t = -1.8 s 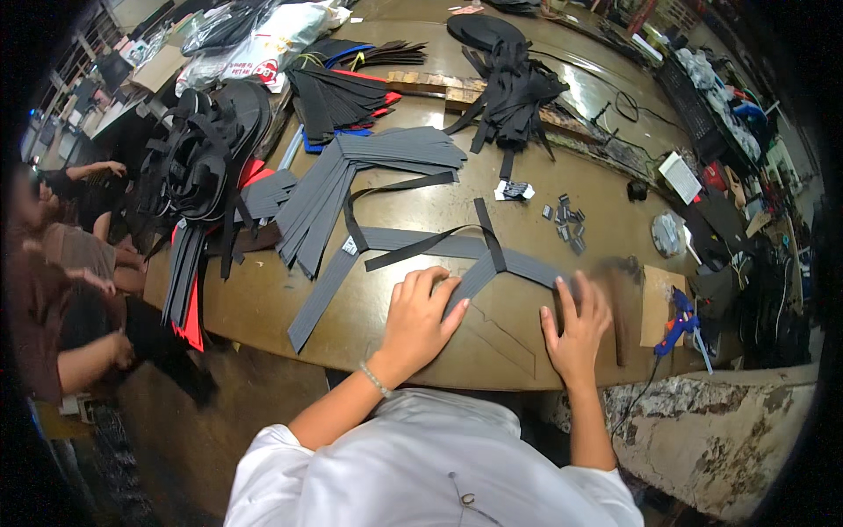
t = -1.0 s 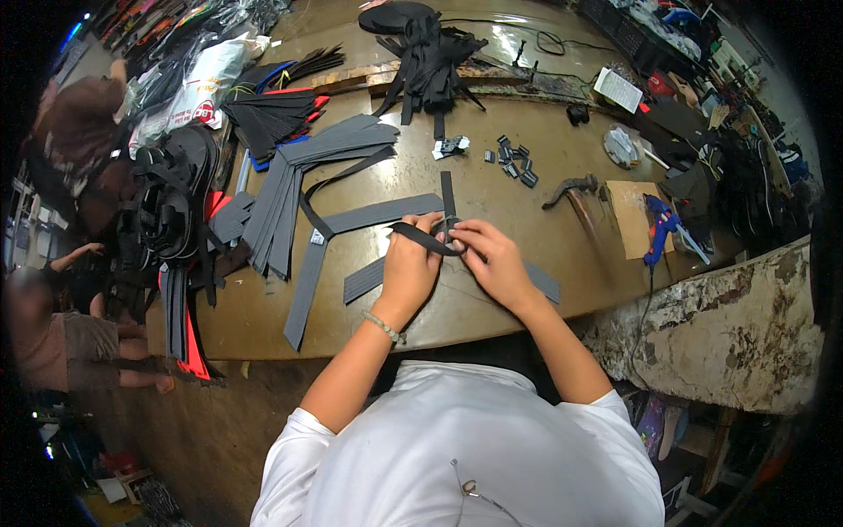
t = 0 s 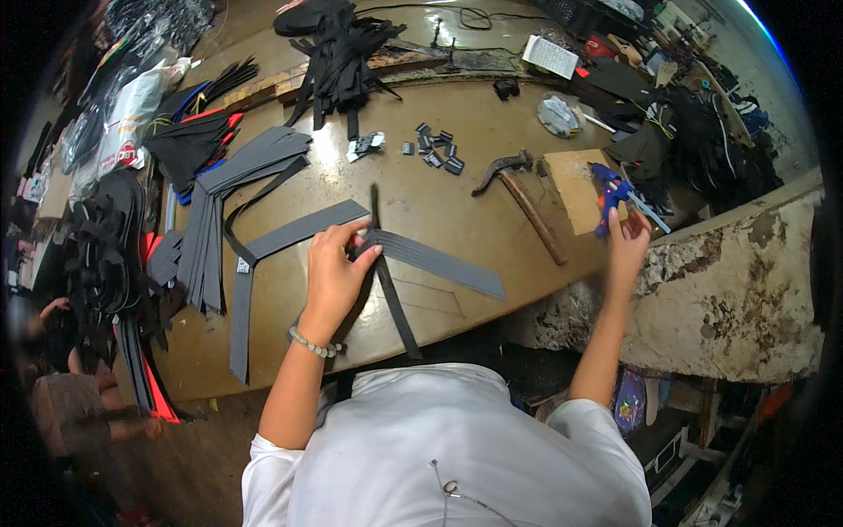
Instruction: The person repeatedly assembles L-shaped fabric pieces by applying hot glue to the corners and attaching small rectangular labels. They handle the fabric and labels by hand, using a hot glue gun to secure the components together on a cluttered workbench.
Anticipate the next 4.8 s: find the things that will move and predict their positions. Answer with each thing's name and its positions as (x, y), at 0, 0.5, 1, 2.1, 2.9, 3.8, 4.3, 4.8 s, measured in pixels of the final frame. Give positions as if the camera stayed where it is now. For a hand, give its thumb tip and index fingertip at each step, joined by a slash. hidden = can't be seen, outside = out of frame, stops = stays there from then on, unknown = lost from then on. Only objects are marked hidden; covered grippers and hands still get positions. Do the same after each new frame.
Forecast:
gray L-shaped fabric piece with black strap: (373, 238) (381, 263) (383, 245) (383, 243) (379, 241) stops
blue hot glue gun: (613, 195) (622, 184) (436, 213) (591, 170) (615, 202) stops
small rectangular label: hidden hidden hidden hidden (379, 144) (375, 234) (383, 253) (384, 260)
left hand: (375, 251)/(364, 225) (382, 272)/(353, 219) (372, 282)/(375, 256) (368, 284)/(373, 258) (354, 297)/(368, 267) (346, 250)/(360, 240) (369, 267)/(367, 257) (371, 263)/(374, 256)
right hand: (610, 209)/(627, 208) (609, 180)/(622, 180) (440, 232)/(453, 204) (577, 182)/(582, 186) (384, 147)/(385, 141) (397, 223)/(382, 217) (387, 242)/(369, 250) (391, 256)/(385, 247)

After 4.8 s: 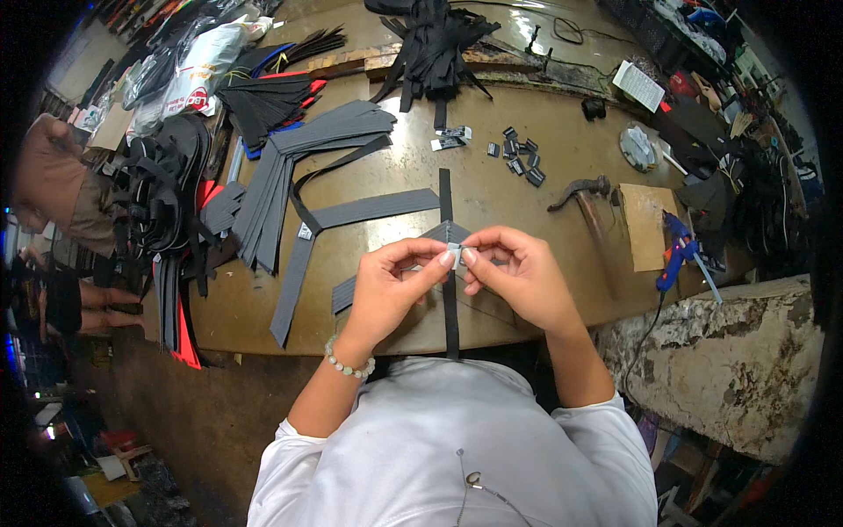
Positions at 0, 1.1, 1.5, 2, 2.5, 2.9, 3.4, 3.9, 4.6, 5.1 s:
gray L-shaped fabric piece with black strap: (449, 233) (449, 233) (449, 233) (450, 232) (449, 232) (449, 235) (448, 235) (452, 234) (449, 241) (437, 249)
claw hammer with wooden handle: (590, 217) (590, 217) (590, 217) (590, 217) (590, 217) (590, 217) (590, 217) (590, 217) (590, 217) (470, 278)
small rectangular label: (454, 256) (456, 238) (453, 243) (453, 236) (455, 235) (453, 234) (458, 238) stops
left hand: (442, 257)/(445, 250) (453, 243)/(446, 246) (446, 244)/(444, 247) (447, 237)/(433, 242) (444, 231)/(423, 217) (441, 261)/(439, 247) (443, 245)/(432, 238) (451, 243)/(447, 226) (442, 245)/(447, 225) (398, 247)/(399, 230)
right hand: (464, 254)/(458, 243) (459, 243)/(463, 244) (461, 246)/(458, 245) (458, 239)/(469, 243) (458, 239)/(468, 246) (458, 237)/(468, 242) (462, 244)/(458, 225) (455, 183)/(451, 181) (515, 257)/(510, 234) (477, 288)/(498, 287)

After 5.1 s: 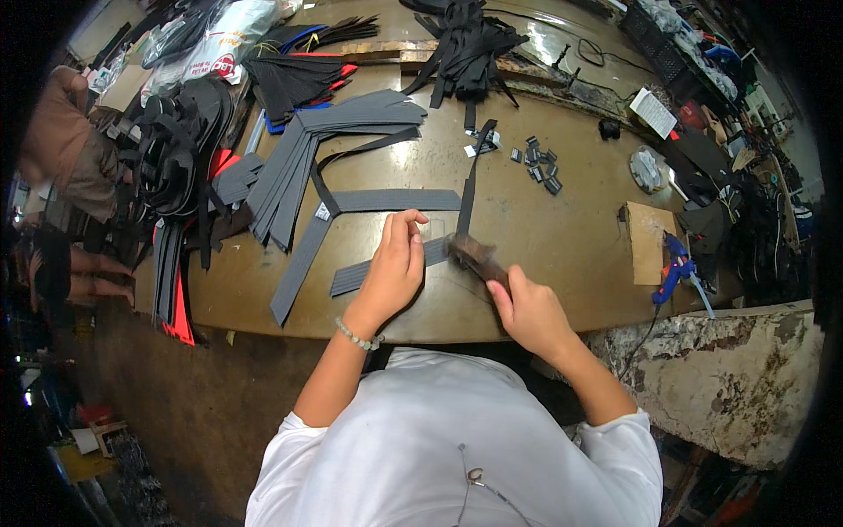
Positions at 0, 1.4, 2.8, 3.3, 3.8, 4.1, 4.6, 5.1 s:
gray L-shaped fabric piece with black strap: (456, 244) (443, 170) (167, 228) stops
claw hammer with wooden handle: (490, 273) (611, 240) stops
stack of black sandals: (157, 148) (157, 148) (157, 148) (145, 166) (131, 79) outside outside outside
stack of black sandals: (194, 144) (194, 144) (194, 144) (190, 151) (226, 43) outside outside outside
left hand: (417, 237)/(420, 221) (393, 187)/(399, 169) (117, 222)/(119, 220) (146, 173)/(156, 182) (109, 118)/(125, 114) outside outside outside
right hand: (492, 284)/(511, 285) (608, 248)/(625, 256) (204, 140)/(224, 157) (190, 150)/(198, 170) (242, 21)/(215, 54) outside outside outside

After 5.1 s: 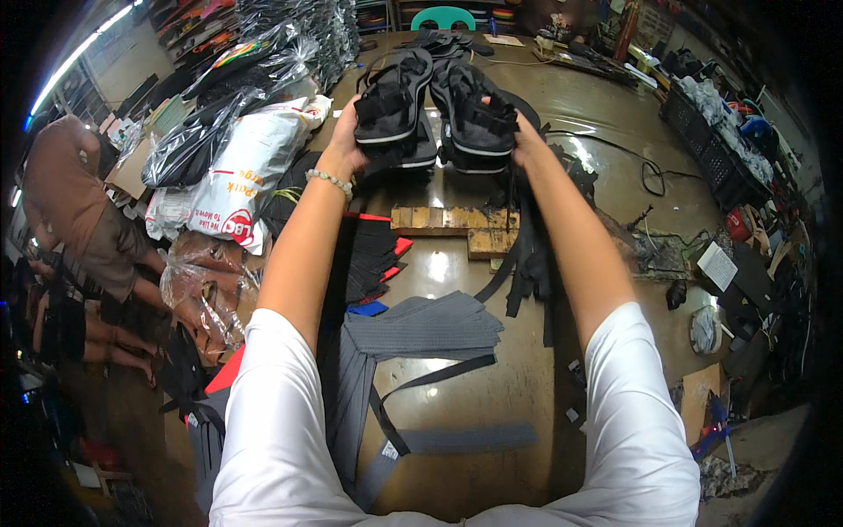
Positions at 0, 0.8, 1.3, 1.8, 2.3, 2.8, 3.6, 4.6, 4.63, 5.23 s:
gray L-shaped fabric piece with black strap: (214, 458) (214, 458) (239, 449) (183, 411) (212, 420) (200, 428) (200, 428) hidden hidden hidden
gray L-shaped fabric piece with black strap: (398, 445) (398, 445) (398, 445) (398, 445) (398, 445) (430, 444) (500, 495) (200, 425) stops
stack of black sandals: (394, 109) (398, 150) stops
stack of black sandals: (474, 115) (458, 149) stops
long black webbing strap: hidden hidden hidden hidden hidden hidden hidden (494, 276) (491, 271) (540, 374)
left hand: (359, 93)/(386, 99) (261, 282)/(275, 256) (233, 477)/(217, 465) (177, 419)/(155, 394) (222, 428)/(203, 418) (419, 457)/(408, 438) (492, 489)/(487, 474) (430, 304)/(418, 289) (474, 292)/(460, 277) (528, 411)/(521, 404)
right hand: (484, 100)/(475, 103) (548, 164)/(523, 147) unknown

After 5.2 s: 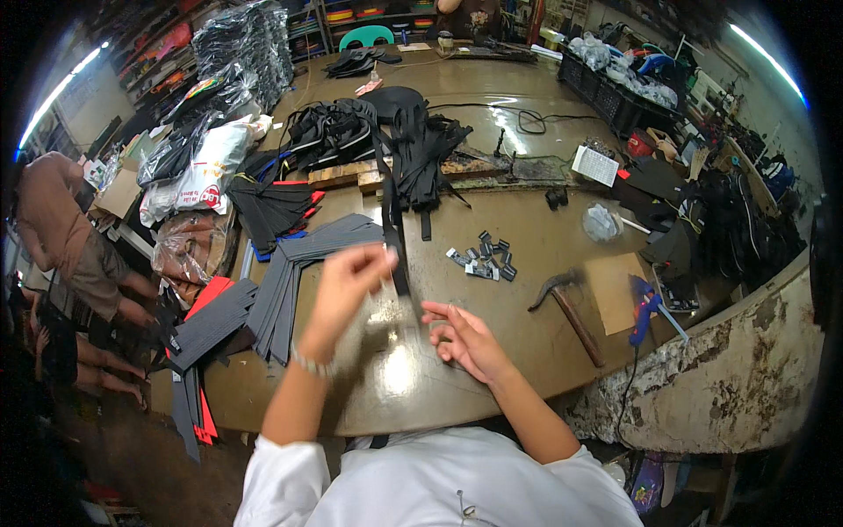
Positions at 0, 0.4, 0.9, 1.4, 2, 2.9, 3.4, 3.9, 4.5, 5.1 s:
blue hot glue gun: (645, 306) (645, 306) (645, 306) (646, 305) (660, 285) (661, 291) (445, 339) (431, 335) (481, 275) (622, 288)
long black webbing strap: (393, 231) (408, 329) (391, 327) (389, 324) (388, 326) (388, 324) (392, 327) (394, 328) (388, 327) (377, 332)
left hand: (390, 258)/(391, 263) (409, 403)/(405, 394) (400, 423)/(397, 412) (411, 432)/(403, 414) (412, 435)/(404, 416) (408, 434)/(403, 416) (408, 432)/(405, 413) (411, 433)/(405, 415) (409, 439)/(404, 416) (289, 250)/(273, 242)
right hand: (450, 309)/(427, 305) (409, 265)/(406, 265) (384, 260)/(395, 250) (638, 303)/(654, 314) (651, 281)/(662, 286) (656, 289)/(668, 291) (455, 355)/(464, 318) (438, 350)/(444, 318) (500, 299)/(494, 271) (552, 329)/(561, 322)

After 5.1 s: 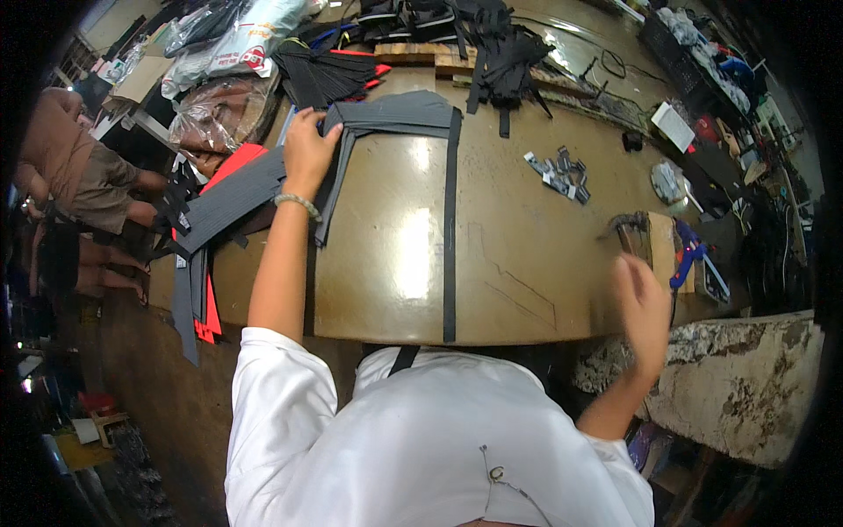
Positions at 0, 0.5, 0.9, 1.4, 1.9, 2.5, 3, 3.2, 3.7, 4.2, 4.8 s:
blue hot glue gun: (688, 250) (688, 250) (688, 250) (688, 250) (688, 250) (688, 250) (688, 250) (689, 251) (522, 227) (507, 234) (694, 260)
gray L-shaped fabric piece: (329, 119) (465, 180) (509, 162) (452, 156) (452, 236) (453, 238) (451, 238) (454, 242) (455, 243) (454, 243) (460, 250)
left hand: (340, 120)/(321, 112) (427, 188)/(424, 161) (412, 293)/(419, 276) (448, 356)/(456, 332) (441, 347)/(443, 337) (444, 347)/(443, 339) (430, 263)/(439, 248) (433, 271)/(444, 256) (436, 265)/(434, 245) (436, 261)/(434, 241) (438, 270)/(436, 251)
right hand: (621, 266)/(625, 263) (472, 192)/(473, 161) (504, 156)/(505, 164) (441, 153)/(450, 147) (463, 238)/(465, 223) (459, 240)/(464, 227) (547, 244)/(557, 225) (688, 260)/(709, 277) (527, 249)/(539, 211) (505, 252)/(520, 215) (688, 256)/(697, 270)

